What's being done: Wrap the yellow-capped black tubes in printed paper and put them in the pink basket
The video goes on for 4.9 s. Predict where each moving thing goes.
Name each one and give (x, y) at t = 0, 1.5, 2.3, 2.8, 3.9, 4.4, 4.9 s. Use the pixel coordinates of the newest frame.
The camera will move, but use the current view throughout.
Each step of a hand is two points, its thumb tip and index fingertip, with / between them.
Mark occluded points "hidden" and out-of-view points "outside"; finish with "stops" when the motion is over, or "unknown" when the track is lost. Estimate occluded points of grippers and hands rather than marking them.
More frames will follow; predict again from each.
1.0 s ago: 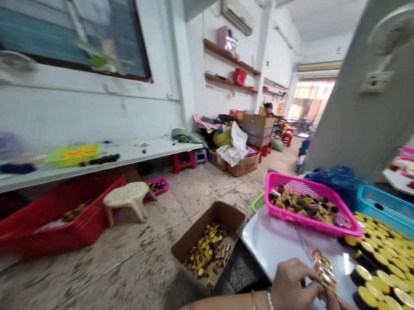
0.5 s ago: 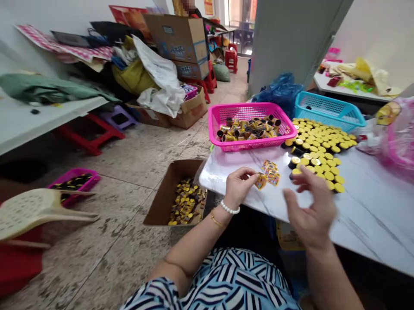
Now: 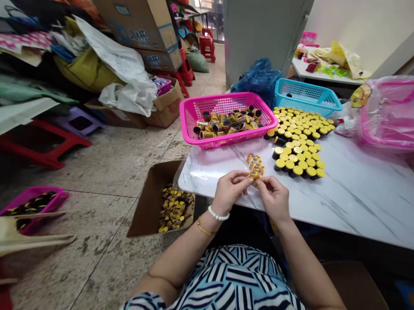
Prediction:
yellow-capped black tube: hidden (296, 174) (269, 171) (260, 177) (257, 177) (261, 163) (260, 161)
yellow printed paper sleeve: (256, 176) (251, 171) (255, 170) (252, 173) (255, 176) (259, 162) (258, 160)
left hand: (254, 178)/(247, 175) (248, 170)/(248, 172) (254, 167)/(252, 171) (252, 163)/(250, 171) (260, 182)/(260, 173) unknown
right hand: (258, 181)/(257, 184) (290, 173)/(295, 171) (269, 174)/(274, 167) (261, 181)/(264, 170) (261, 187)/(263, 178) (264, 170)/(267, 163) (263, 170)/(267, 160)

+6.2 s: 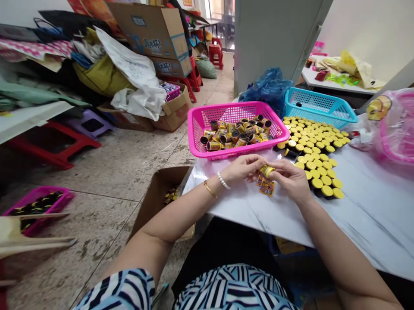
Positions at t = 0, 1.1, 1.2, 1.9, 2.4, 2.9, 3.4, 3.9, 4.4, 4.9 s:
yellow-capped black tube: (267, 171) (266, 167) (267, 172) (264, 171) (266, 169) (240, 118) hidden hidden hidden hidden
yellow printed paper sleeve: (265, 171) (264, 165) (266, 171) (264, 170) (266, 168) (237, 119) hidden hidden hidden hidden
yellow printed paper sleeve: hidden hidden hidden hidden hidden hidden (262, 180) (270, 165) (277, 166) (276, 167)
left hand: (266, 162)/(267, 167) (266, 162)/(266, 168) (268, 165)/(266, 174) (265, 156)/(264, 174) (272, 165)/(267, 174) (249, 130)/(241, 124) (261, 180)/(259, 180) (277, 161)/(268, 169) (276, 168)/(272, 164) (275, 165)/(272, 167)
right hand: (269, 175)/(267, 165) (268, 175)/(270, 163) (266, 178)/(268, 169) (268, 176)/(266, 167) (270, 172)/(267, 169) (271, 173)/(267, 172) (263, 186)/(262, 179) (276, 170)/(275, 172) (280, 163)/(281, 171) (282, 167)/(281, 172)

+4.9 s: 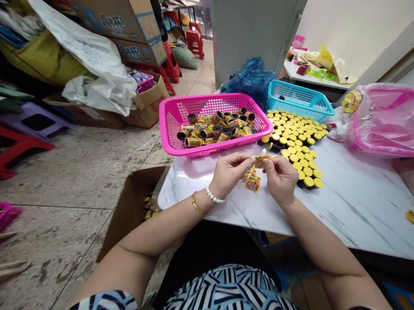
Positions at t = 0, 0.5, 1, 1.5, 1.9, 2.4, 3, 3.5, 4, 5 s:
yellow-capped black tube: hidden hidden hidden hidden hidden (275, 161) (272, 161) (266, 162) (267, 164) (259, 166)
yellow printed paper sleeve: (260, 161) (255, 160) (254, 159) (260, 165) (260, 162) (254, 164) (253, 160) (253, 161) (254, 160) (250, 162)
left hand: (258, 158)/(255, 162) (255, 159)/(248, 152) (253, 158)/(244, 155) (262, 166)/(247, 157) (262, 166)/(256, 161) (255, 160)/(254, 163) (255, 157)/(252, 159) (254, 156)/(251, 159) (252, 156)/(250, 160) (259, 169)/(257, 158)
right hand: (265, 160)/(265, 166) (271, 164)/(287, 168) (279, 176)/(292, 171) (265, 161)/(264, 167) (266, 160)/(264, 165) (277, 179)/(272, 175) (272, 168)/(272, 154) (263, 166)/(268, 158) (264, 170)/(269, 160) (257, 173)/(260, 162)

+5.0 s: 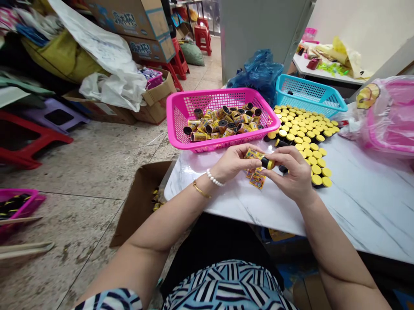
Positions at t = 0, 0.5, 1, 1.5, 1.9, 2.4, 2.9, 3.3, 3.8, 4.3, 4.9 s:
yellow-capped black tube: (264, 161) (260, 158) (259, 162) (262, 164) (261, 162) (256, 166) (258, 166) (255, 160) (258, 153) (258, 156) (261, 156)
yellow printed paper sleeve: (255, 157) (257, 157) (258, 161) (260, 162) (261, 160) (255, 165) (258, 165) (255, 159) (256, 153) (257, 156) (260, 156)
left hand: (264, 164)/(262, 154) (260, 151)/(259, 152) (260, 148)/(257, 155) (263, 152)/(262, 164) (262, 150)/(261, 163) (260, 144)/(257, 166) (265, 150)/(257, 167) (258, 142)/(256, 158) (263, 156)/(259, 151) (263, 164)/(260, 153) (263, 156)/(257, 153)
right hand: (262, 169)/(265, 157) (269, 165)/(265, 159) (261, 167)/(260, 155) (266, 164)/(267, 161) (264, 167)/(268, 163) (259, 171)/(258, 162) (261, 171)/(262, 168) (258, 169)/(266, 151) (259, 161)/(264, 154) (261, 161)/(264, 154) (264, 158)/(267, 152)

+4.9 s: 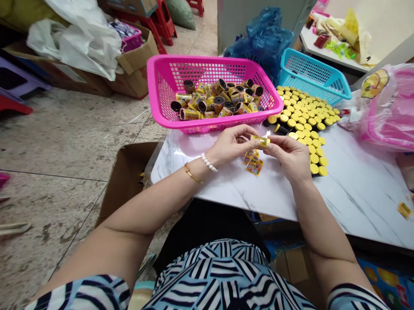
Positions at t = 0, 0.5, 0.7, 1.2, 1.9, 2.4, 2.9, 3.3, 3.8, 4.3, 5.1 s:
yellow-capped black tube: (261, 142) (263, 143) (261, 144) (259, 150) (255, 149) (264, 93) hidden hidden hidden hidden hidden
yellow printed paper sleeve: (260, 142) (261, 143) (259, 143) (257, 149) (254, 148) (264, 93) hidden hidden hidden hidden hidden
yellow printed paper sleeve: hidden hidden hidden hidden hidden hidden (251, 160) (263, 145) (264, 154) (261, 139) (258, 145)
left hand: (265, 142)/(258, 138) (266, 148)/(264, 136) (264, 147)/(262, 132) (265, 144)/(260, 152) (262, 132)/(257, 150) (245, 112)/(252, 135) (258, 145)/(250, 149) (263, 150)/(256, 148) (256, 148)/(262, 148) (262, 138)/(253, 145) (263, 141)/(250, 146)
right hand: (265, 145)/(268, 138) (271, 142)/(266, 135) (269, 148)/(264, 136) (260, 151)/(261, 141) (259, 147)/(260, 145) (261, 98)/(266, 84) (252, 171)/(253, 173) (262, 148)/(261, 139) (270, 142)/(266, 154) (268, 144)/(264, 148) (262, 145)/(261, 148)

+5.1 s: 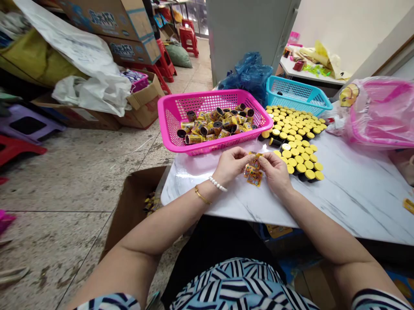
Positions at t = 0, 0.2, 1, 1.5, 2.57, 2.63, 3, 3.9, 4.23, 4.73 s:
yellow-capped black tube: hidden hidden hidden (290, 170) (270, 163) (270, 163) (267, 156) (257, 166) stops
left hand: (259, 154)/(249, 160) (259, 151)/(249, 161) (265, 160)/(256, 160) (262, 159)/(258, 162) (258, 155)/(255, 158) (258, 155)/(255, 159) (254, 149)/(250, 148) (267, 168)/(262, 164) (264, 163)/(259, 159) (265, 163)/(262, 162)
right hand: (258, 158)/(259, 161) (262, 156)/(263, 162) (260, 159)/(259, 163) (280, 171)/(290, 168) (267, 164)/(275, 161) (267, 165)/(275, 161) (263, 165)/(271, 153) (263, 170)/(263, 165) (263, 170)/(265, 160) (265, 163)/(262, 157)

